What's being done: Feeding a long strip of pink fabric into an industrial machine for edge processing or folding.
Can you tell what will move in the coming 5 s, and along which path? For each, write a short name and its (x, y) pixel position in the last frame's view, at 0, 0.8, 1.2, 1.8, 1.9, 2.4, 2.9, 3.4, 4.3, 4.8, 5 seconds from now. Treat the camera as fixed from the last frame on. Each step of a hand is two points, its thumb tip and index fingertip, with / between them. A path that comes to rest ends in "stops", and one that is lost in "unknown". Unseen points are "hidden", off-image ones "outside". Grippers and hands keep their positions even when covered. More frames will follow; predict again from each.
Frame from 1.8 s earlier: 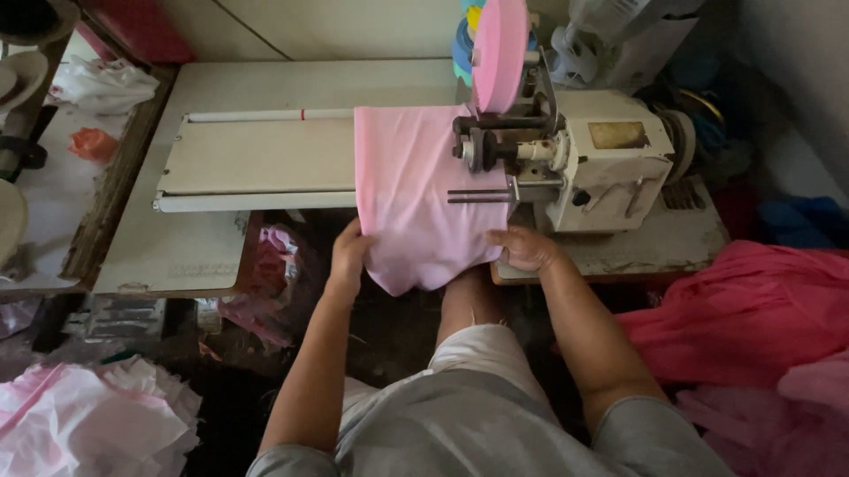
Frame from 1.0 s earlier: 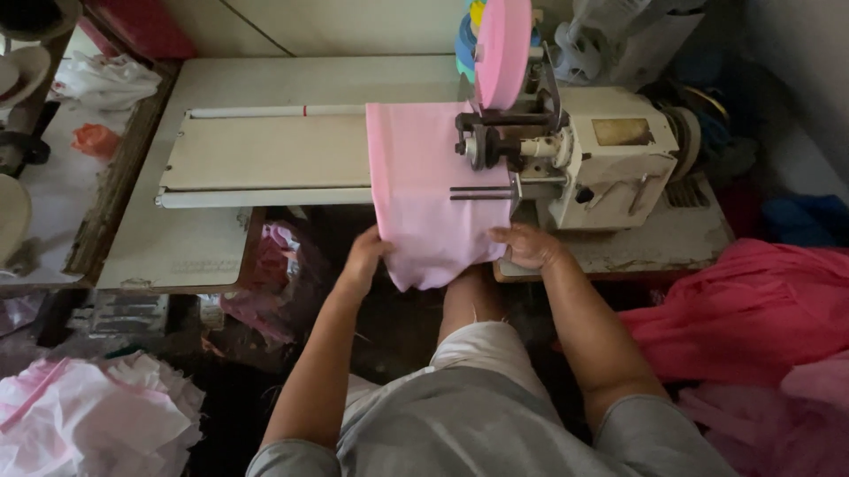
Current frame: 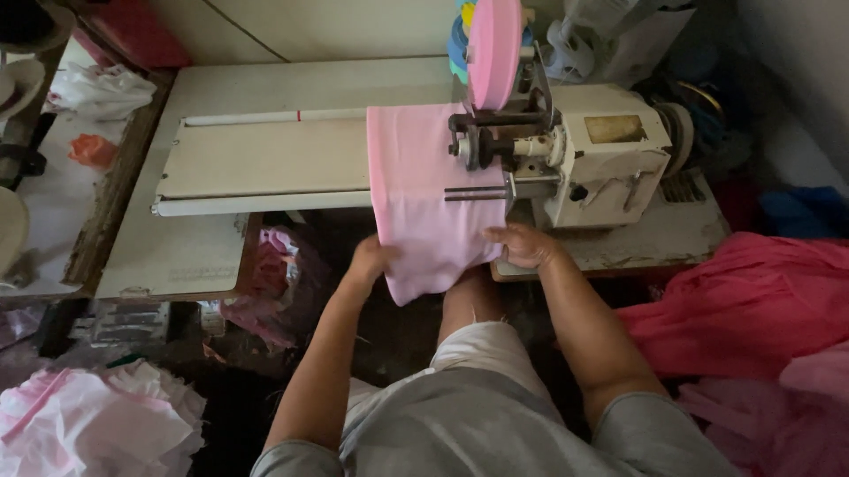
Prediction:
left hand: (400, 255)/(397, 249) (396, 241)/(393, 232) (388, 232)/(385, 223) (397, 247)/(394, 240) (391, 237)/(390, 228) (395, 246)/(396, 237) (399, 253)/(395, 248) (409, 246)/(409, 237) (414, 238)/(416, 231) (418, 242)/(418, 228) (417, 245)/(415, 230)

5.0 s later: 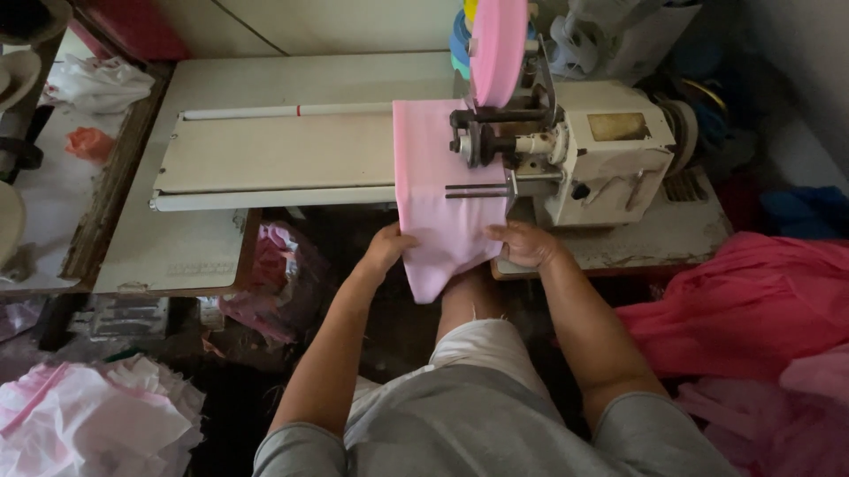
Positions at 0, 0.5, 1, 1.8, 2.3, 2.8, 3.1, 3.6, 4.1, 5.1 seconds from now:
left hand: (421, 242)/(419, 226) (419, 243)/(419, 235) (417, 239)/(419, 233) (418, 238)/(418, 226) (415, 243)/(414, 233) (423, 241)/(422, 227) (425, 241)/(430, 226) (431, 241)/(438, 227) stops

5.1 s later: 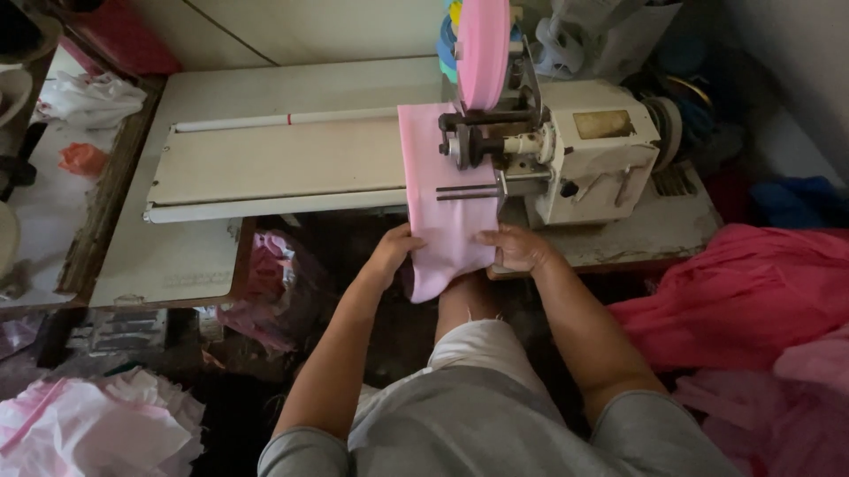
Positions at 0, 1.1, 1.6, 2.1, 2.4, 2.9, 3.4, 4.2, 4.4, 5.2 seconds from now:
left hand: (427, 242)/(432, 228) (428, 245)/(431, 234) (425, 243)/(428, 234) (426, 239)/(433, 226) (431, 241)/(439, 230) (439, 229)/(447, 220) (448, 225)/(454, 216) (441, 230)/(448, 214) stops

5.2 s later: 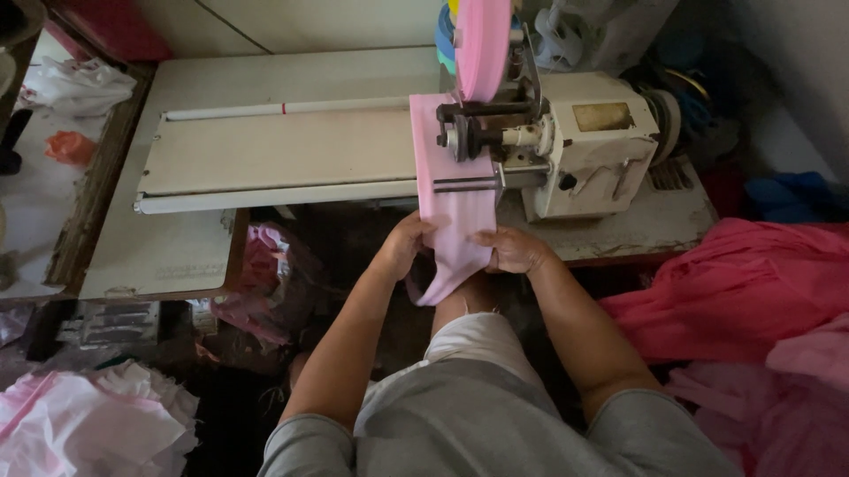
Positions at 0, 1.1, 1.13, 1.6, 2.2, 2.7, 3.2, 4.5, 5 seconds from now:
left hand: (437, 227)/(444, 213) (430, 227)/(435, 218) (430, 228)/(435, 220) (438, 228)/(445, 216) (450, 222)/(458, 211) (453, 223)/(460, 214) (459, 219)/(461, 206) (451, 223)/(452, 210) (449, 221)/(453, 205)
right hand: (470, 231)/(482, 256) (469, 230)/(489, 257) (469, 230)/(489, 257) (468, 229)/(486, 255) (467, 231)/(484, 257) (457, 228)/(472, 254) (462, 235)/(465, 252) (466, 232)/(474, 251) (469, 231)/(470, 247)

